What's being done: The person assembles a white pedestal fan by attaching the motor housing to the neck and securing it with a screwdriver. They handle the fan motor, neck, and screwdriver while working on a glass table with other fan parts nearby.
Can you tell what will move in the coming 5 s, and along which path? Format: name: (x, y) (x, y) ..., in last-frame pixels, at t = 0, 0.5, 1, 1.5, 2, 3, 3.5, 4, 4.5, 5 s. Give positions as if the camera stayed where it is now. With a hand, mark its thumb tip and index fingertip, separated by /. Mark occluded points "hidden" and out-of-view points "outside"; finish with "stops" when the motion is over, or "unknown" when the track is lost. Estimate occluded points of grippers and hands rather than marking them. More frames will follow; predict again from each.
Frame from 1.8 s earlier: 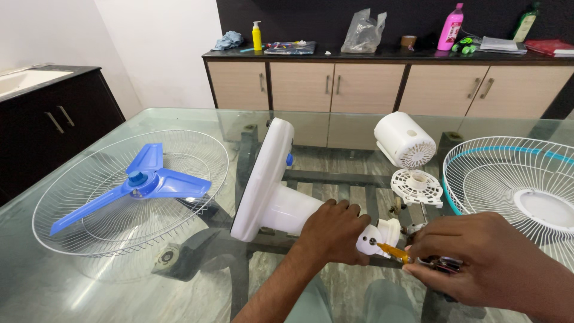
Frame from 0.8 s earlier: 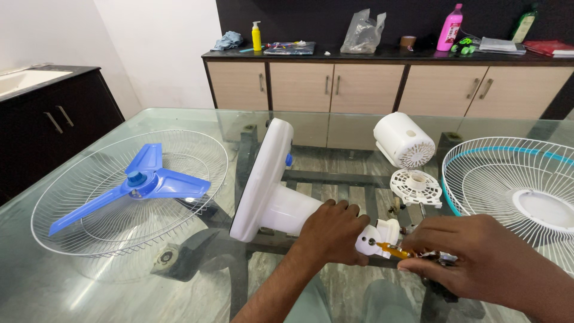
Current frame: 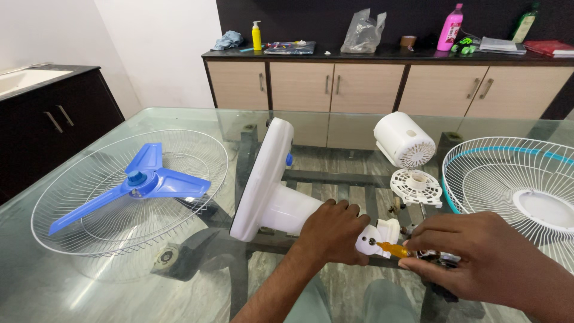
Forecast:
right hand: (411, 271)/(410, 253) (415, 268)/(400, 251) (404, 270)/(397, 250) (416, 271)/(406, 251) (415, 270)/(402, 254) (411, 273)/(403, 257) (408, 276)/(400, 259) (406, 276)/(411, 265) (407, 267)/(394, 257) (404, 270)/(396, 253)

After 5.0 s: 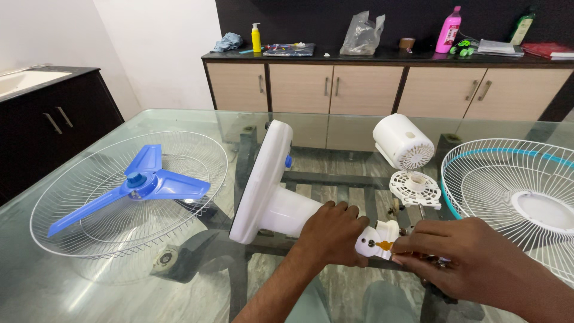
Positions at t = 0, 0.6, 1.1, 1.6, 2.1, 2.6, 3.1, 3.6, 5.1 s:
right hand: (405, 272)/(397, 255) (411, 277)/(409, 262) (414, 274)/(398, 256) (404, 271)/(400, 252) (411, 275)/(408, 261) (409, 277)/(403, 257) (408, 276)/(416, 265) (414, 273)/(402, 258) (401, 277)/(394, 260)

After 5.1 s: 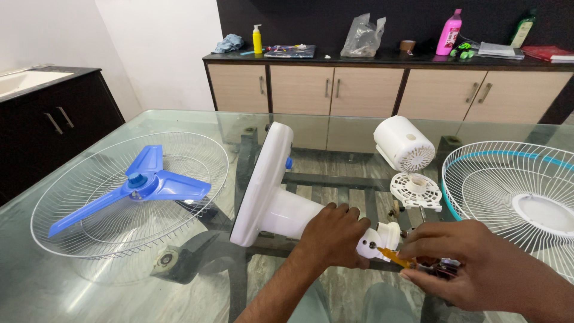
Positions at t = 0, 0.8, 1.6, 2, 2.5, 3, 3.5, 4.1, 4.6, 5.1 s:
right hand: (403, 280)/(396, 262) (399, 280)/(416, 268) (406, 278)/(398, 264) (412, 275)/(409, 265) (409, 268)/(417, 263) (409, 268)/(413, 249) (415, 264)/(400, 252) (407, 277)/(412, 254) (408, 273)/(418, 261) (395, 253)/(416, 265)

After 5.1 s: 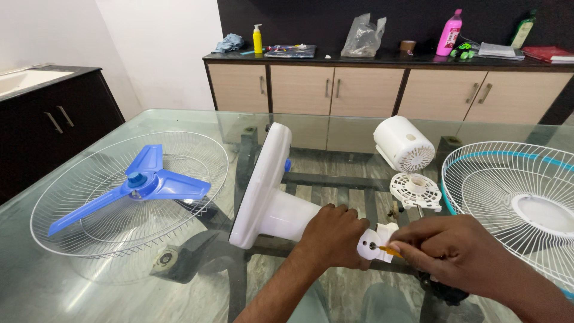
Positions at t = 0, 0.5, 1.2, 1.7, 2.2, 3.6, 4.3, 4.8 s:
yellow-handled screwdriver: (391, 250) (401, 252) (393, 239) (389, 235) (389, 240) stops
right hand: (393, 253)/(414, 265) (420, 269)/(445, 267) (402, 250)/(413, 246) (393, 250)/(405, 234) (396, 252)/(407, 243) (394, 255)/(411, 255) (396, 253)/(409, 254) (397, 258)/(417, 256)

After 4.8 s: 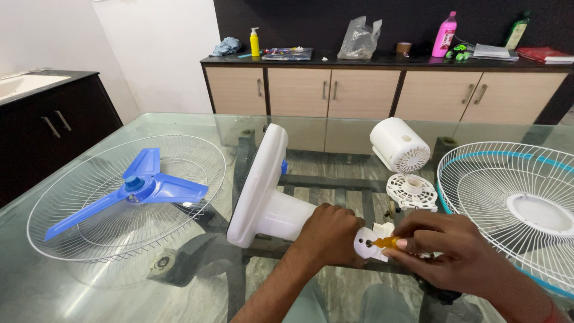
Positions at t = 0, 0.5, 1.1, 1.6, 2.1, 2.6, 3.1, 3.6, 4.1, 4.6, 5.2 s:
right hand: (395, 259)/(414, 257) (397, 259)/(414, 259) (398, 254)/(413, 253) (398, 258)/(407, 251) (395, 254)/(405, 251) (396, 255)/(401, 253) (396, 256)/(410, 254) (400, 254)/(416, 252) (401, 255)/(405, 247) (396, 256)/(410, 253) (392, 261)/(406, 257)

